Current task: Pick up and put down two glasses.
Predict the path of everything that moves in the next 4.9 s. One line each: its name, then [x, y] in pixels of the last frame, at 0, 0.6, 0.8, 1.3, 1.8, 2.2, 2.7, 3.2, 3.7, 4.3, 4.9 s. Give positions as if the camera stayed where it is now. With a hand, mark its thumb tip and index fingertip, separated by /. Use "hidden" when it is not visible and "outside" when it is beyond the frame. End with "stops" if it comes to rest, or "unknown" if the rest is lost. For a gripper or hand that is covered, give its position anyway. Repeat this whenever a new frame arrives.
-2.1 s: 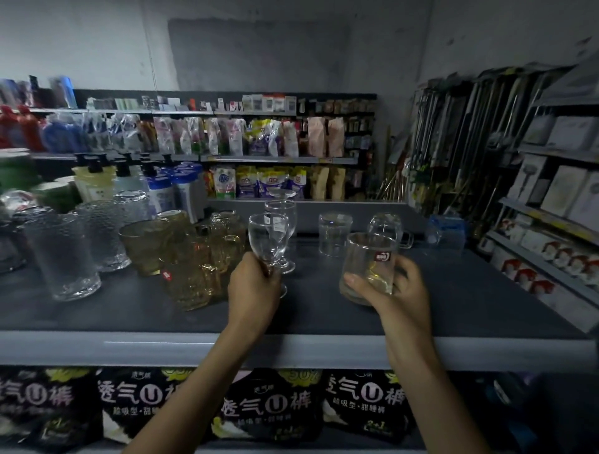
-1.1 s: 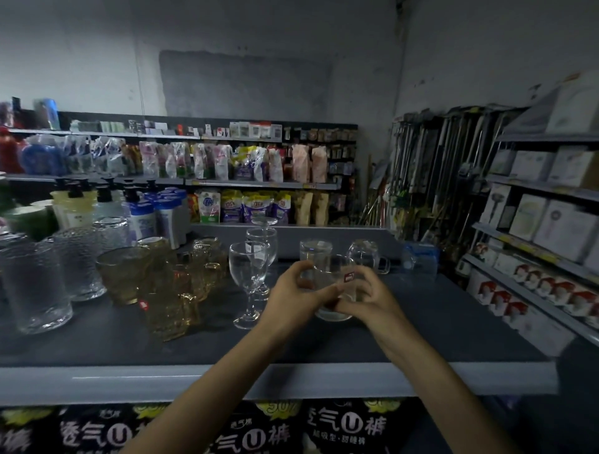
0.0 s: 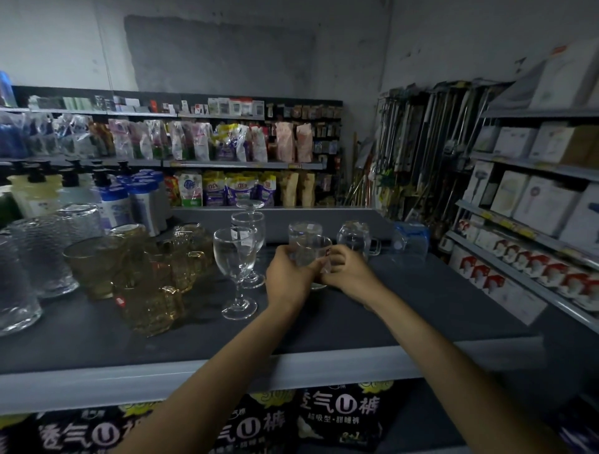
left hand: [326, 259]/[298, 252] [298, 352]/[285, 310] outside outside unknown
right hand: [316, 283]/[323, 257] [331, 362]/[347, 302] outside/[294, 441] outside unknown

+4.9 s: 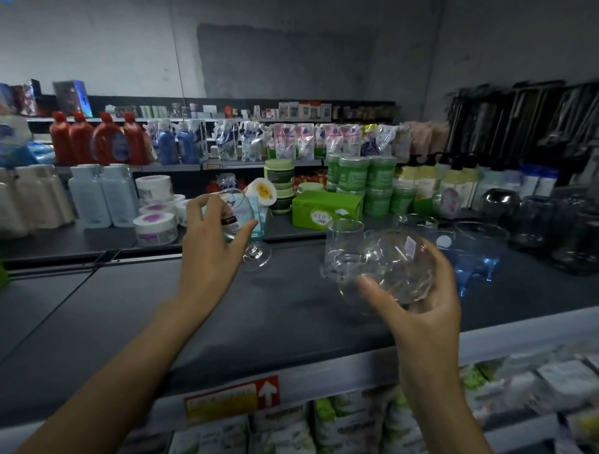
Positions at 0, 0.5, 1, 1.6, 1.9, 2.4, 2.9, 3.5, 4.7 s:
stemmed goblet with blue label: [238, 221] [259, 222] [346, 243] outside hidden outside outside outside outside
clear glass mug with red sticker: [388, 270] [381, 265] [536, 325] hidden hidden hidden outside outside outside
left hand: [251, 223]/[230, 219] [260, 221]/[235, 215] [386, 249]/[348, 173] outside unknown
right hand: [356, 281]/[410, 236] [372, 269]/[386, 246] [544, 345]/[506, 293] unknown

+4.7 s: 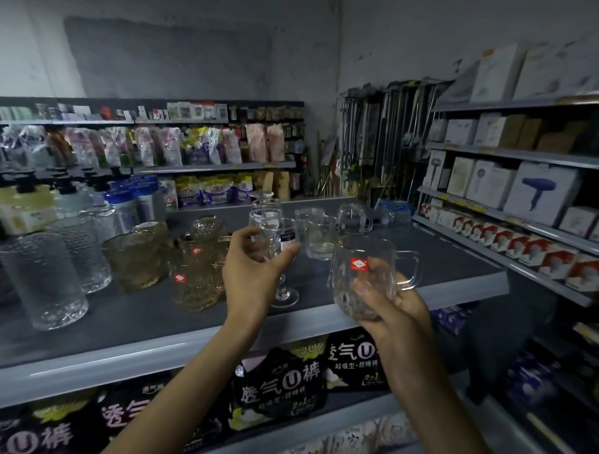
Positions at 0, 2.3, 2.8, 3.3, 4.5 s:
stemmed goblet with blue label: [280, 257] [268, 255] [268, 255] [268, 255] hidden

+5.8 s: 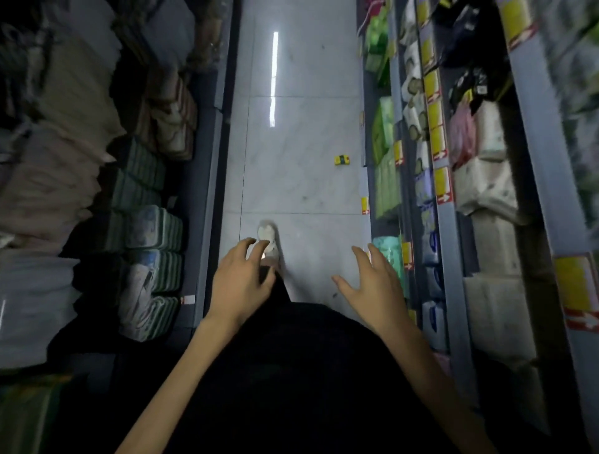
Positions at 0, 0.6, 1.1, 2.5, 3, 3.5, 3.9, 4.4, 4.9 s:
left hand: [272, 267]/[264, 241] outside outside unknown
right hand: [335, 276]/[356, 247] outside outside unknown

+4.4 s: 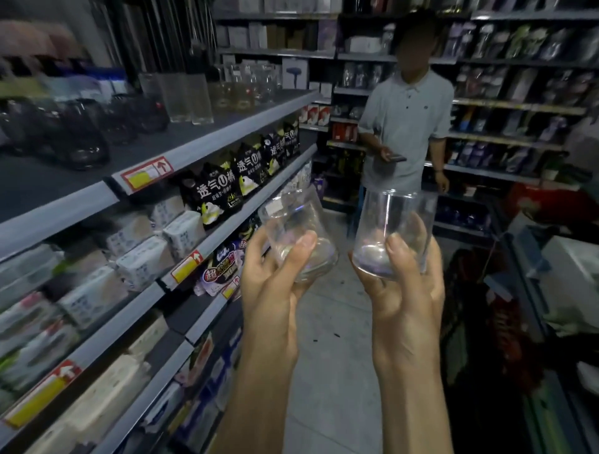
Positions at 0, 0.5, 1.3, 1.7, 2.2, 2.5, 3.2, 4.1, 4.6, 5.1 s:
clear iridescent tumbler: [301, 234] [302, 139] [330, 97] [322, 79] [292, 72] [283, 77] [278, 81] [279, 77] stops
clear iridescent tumbler: [394, 233] [352, 130] [353, 90] [340, 79] [316, 68] [303, 62] [303, 62] [309, 61] [303, 66] [302, 71]
left hand: [312, 239]/[289, 216] [317, 137]/[290, 129] [339, 98]/[327, 95] [331, 80]/[317, 76] [300, 74]/[284, 68] [288, 80]/[273, 75] [281, 83]/[268, 80] [304, 73]/[290, 67] [297, 81]/[284, 74] [293, 80]/[284, 74]
right hand: [389, 241]/[408, 214] [346, 132]/[360, 122] [348, 90]/[355, 87] [334, 84]/[337, 81] unknown

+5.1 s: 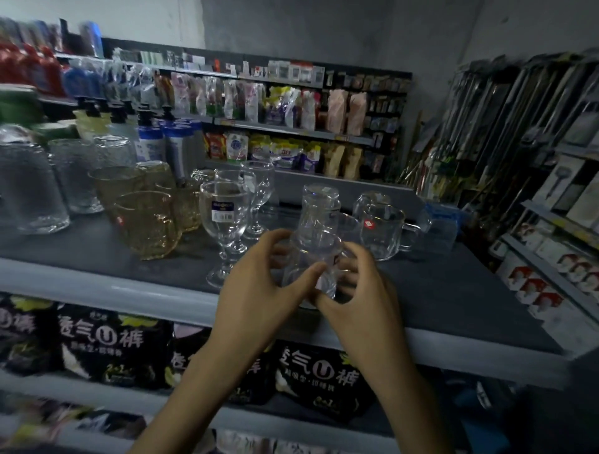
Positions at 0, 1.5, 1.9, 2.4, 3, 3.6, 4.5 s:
right hand: [303, 293]/[341, 240] outside outside outside outside outside outside

